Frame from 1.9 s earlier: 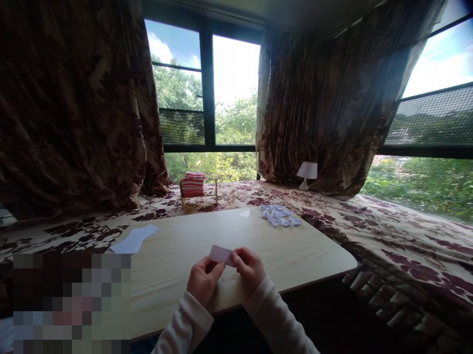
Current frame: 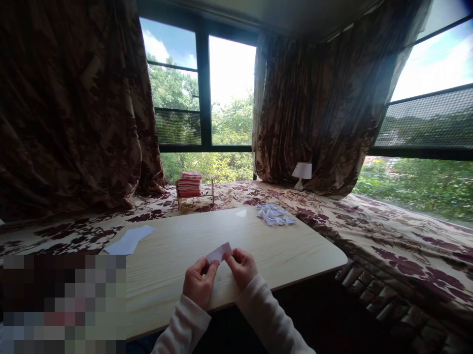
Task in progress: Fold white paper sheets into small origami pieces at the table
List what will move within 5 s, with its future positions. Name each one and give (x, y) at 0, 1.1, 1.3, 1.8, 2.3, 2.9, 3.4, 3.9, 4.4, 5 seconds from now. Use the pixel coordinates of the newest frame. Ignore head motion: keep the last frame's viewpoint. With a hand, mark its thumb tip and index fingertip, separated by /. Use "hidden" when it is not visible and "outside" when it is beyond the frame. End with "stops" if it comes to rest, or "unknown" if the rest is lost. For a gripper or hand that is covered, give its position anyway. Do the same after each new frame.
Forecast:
left hand: (220, 261)/(219, 271) (218, 261)/(216, 267) (217, 264)/(215, 269) (219, 254)/(220, 267) (214, 253)/(217, 267) (210, 251)/(214, 262) (212, 253)/(205, 245) (215, 253)/(208, 244) (212, 254)/(209, 244) (205, 256)/(203, 243)
right hand: (225, 254)/(227, 262) (221, 253)/(221, 259) (232, 242)/(230, 250) (223, 254)/(223, 260) (224, 250)/(227, 263) (224, 257)/(223, 246) (228, 254)/(226, 251) (219, 266)/(216, 266) (222, 258)/(219, 261) (225, 264)/(224, 237)

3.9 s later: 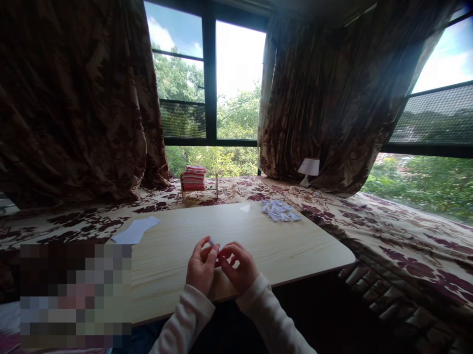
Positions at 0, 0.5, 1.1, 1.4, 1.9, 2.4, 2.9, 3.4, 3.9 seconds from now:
small creased white paper sheet: (214, 246) (218, 247) (217, 252) (218, 252) (218, 250) (218, 250) (218, 250) (219, 252) (223, 255)
left hand: (219, 246)/(211, 237) (216, 247)/(212, 237) (209, 249)/(207, 236) (208, 247)/(207, 236) (209, 246)/(207, 237) (211, 245)/(208, 237) (210, 246)/(208, 237) (209, 246)/(209, 239) (216, 248)/(219, 243)
right hand: (223, 259)/(220, 259) (226, 251)/(223, 254) (229, 258)/(228, 230) (226, 259)/(225, 234) (225, 260)/(229, 231) (226, 260)/(226, 233) (225, 261)/(225, 232) (234, 248)/(223, 253) (228, 261)/(227, 236)

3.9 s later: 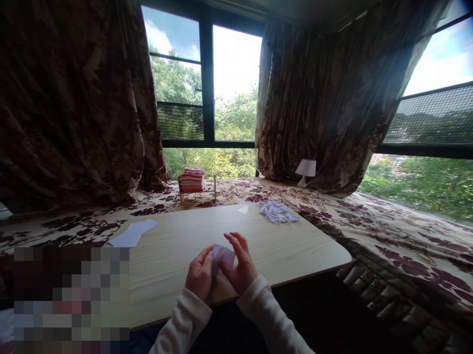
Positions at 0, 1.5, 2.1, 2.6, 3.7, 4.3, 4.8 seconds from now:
small creased white paper sheet: (221, 258) (228, 256) (228, 259) (224, 277) (220, 292) (224, 285) (227, 285)
left hand: (214, 250)/(217, 245) (222, 254)/(224, 253) (225, 256)/(229, 258) (222, 276)/(226, 276) (218, 283)/(224, 285) (209, 286)/(217, 272) (225, 318)/(227, 288)
right hand: (225, 264)/(225, 238) (236, 246)/(234, 245) (229, 256)/(228, 255) (228, 261)/(230, 262) (230, 272)/(217, 273) (231, 266)/(227, 267) (231, 268)/(226, 271)

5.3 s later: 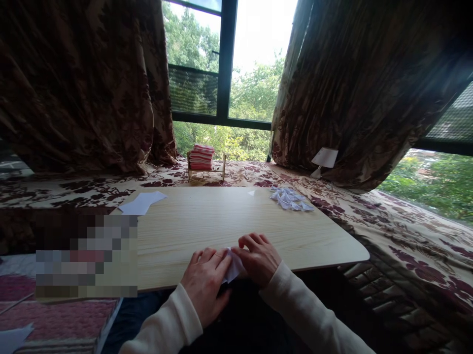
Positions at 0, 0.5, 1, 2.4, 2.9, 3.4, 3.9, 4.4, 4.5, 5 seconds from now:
small creased white paper sheet: (234, 266) (232, 267) (231, 266) (229, 267) (227, 264) (232, 264) (236, 263) (232, 270) (235, 269) (237, 257)
left hand: (229, 291)/(234, 258) (226, 290)/(234, 257) (222, 291)/(233, 263) (224, 291)/(233, 262) (220, 269)/(227, 257) (233, 266)/(235, 251) (230, 260)/(235, 253) (239, 288)/(238, 256) (239, 287)/(238, 256) (254, 291)/(231, 264)
right hand: (237, 255)/(235, 254) (234, 260)/(233, 259) (236, 260)/(235, 260) (236, 265)/(234, 264) (240, 269)/(233, 264) (241, 270)/(231, 260) (242, 261)/(237, 262) (241, 267)/(233, 255) (246, 264)/(237, 256) (267, 262)/(248, 245)

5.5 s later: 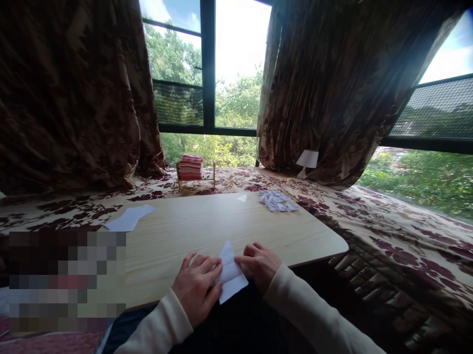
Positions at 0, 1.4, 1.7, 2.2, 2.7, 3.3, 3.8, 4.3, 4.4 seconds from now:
left hand: (221, 282)/(227, 269) (220, 283)/(226, 267) (220, 283)/(227, 267) (221, 286)/(227, 269) (210, 291)/(220, 276) (212, 261)/(215, 256) (216, 261)/(220, 259) (217, 260)/(219, 259) (216, 261)/(217, 262)
right hand: (245, 267)/(233, 260) (246, 255)/(230, 250) (237, 261)/(231, 265) (226, 254)/(223, 254) (224, 245)/(218, 245) (223, 253)/(223, 248) (223, 250)/(222, 245) (222, 251)/(218, 251) (222, 253)/(216, 253)

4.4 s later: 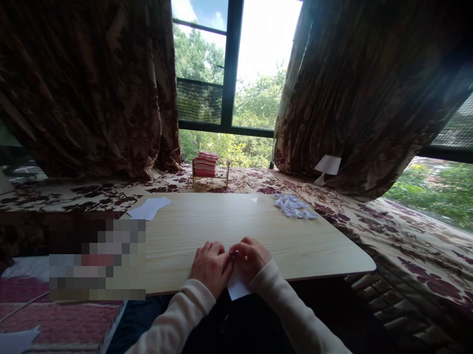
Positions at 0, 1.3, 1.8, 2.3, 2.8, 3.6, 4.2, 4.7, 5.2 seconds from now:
left hand: (231, 260)/(232, 261) (215, 283)/(226, 273) stops
right hand: (237, 253)/(231, 253) (230, 264)/(231, 266) stops

